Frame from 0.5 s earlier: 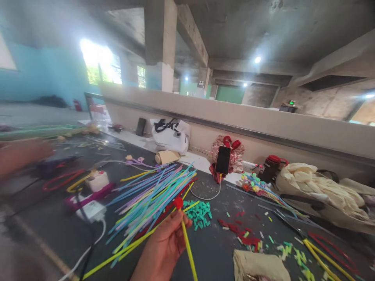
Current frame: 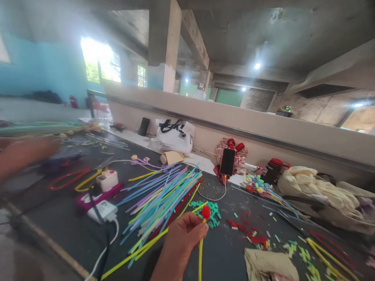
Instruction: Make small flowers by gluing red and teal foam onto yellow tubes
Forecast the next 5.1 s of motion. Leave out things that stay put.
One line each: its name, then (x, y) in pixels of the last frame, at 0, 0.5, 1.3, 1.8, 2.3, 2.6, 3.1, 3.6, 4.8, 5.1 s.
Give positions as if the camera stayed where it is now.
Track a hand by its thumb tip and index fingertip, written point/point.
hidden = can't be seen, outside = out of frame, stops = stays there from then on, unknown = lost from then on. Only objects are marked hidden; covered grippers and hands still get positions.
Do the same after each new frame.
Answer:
yellow stem with red flower head: (202, 238) (211, 257) (216, 262) (216, 260) (218, 260) (219, 258) (219, 256) (220, 254) (210, 258) (219, 256)
left hand: (209, 224)/(201, 232) (219, 247)/(211, 253) (221, 258)/(219, 263) (220, 256)/(220, 260) (221, 257)/(220, 262) (221, 258)/(220, 266) (224, 261)/(223, 267) (226, 257)/(224, 264) (219, 252)/(211, 254) (220, 258)/(215, 261)

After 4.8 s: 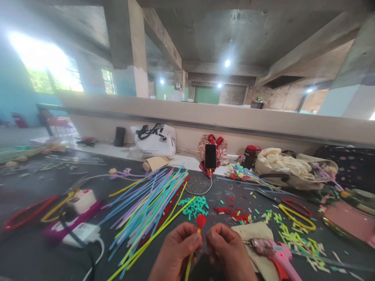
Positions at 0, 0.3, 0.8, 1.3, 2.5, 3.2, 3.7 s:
yellow stem with red flower head: (195, 242) (203, 237) (202, 236) (202, 238) (205, 237) (194, 238) (195, 234)
left hand: (202, 234)/(196, 238) (204, 239)/(200, 243) (205, 239)/(199, 232) (206, 244)/(204, 237) (209, 242)/(207, 236) (199, 228)/(199, 234) (196, 224)/(198, 228)

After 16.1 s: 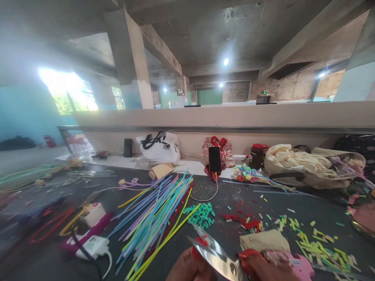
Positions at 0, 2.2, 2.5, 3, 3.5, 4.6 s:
yellow stem with red flower head: hidden (212, 265) (216, 268) (215, 271) (221, 265) (223, 272)

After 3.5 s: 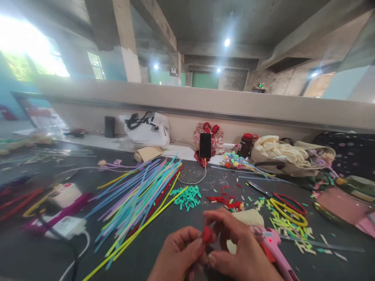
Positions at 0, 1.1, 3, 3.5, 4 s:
yellow stem with red flower head: (204, 242) (205, 248) (192, 230) (197, 227) (196, 228)
left hand: (206, 238)/(205, 246) (212, 241)/(207, 253) (194, 216)/(193, 215) (187, 216)/(192, 210) (194, 221)/(195, 211)
right hand: (212, 258)/(205, 221) (214, 258)/(208, 219) (192, 241)/(190, 241) (199, 232)/(195, 245) (198, 235)/(193, 250)

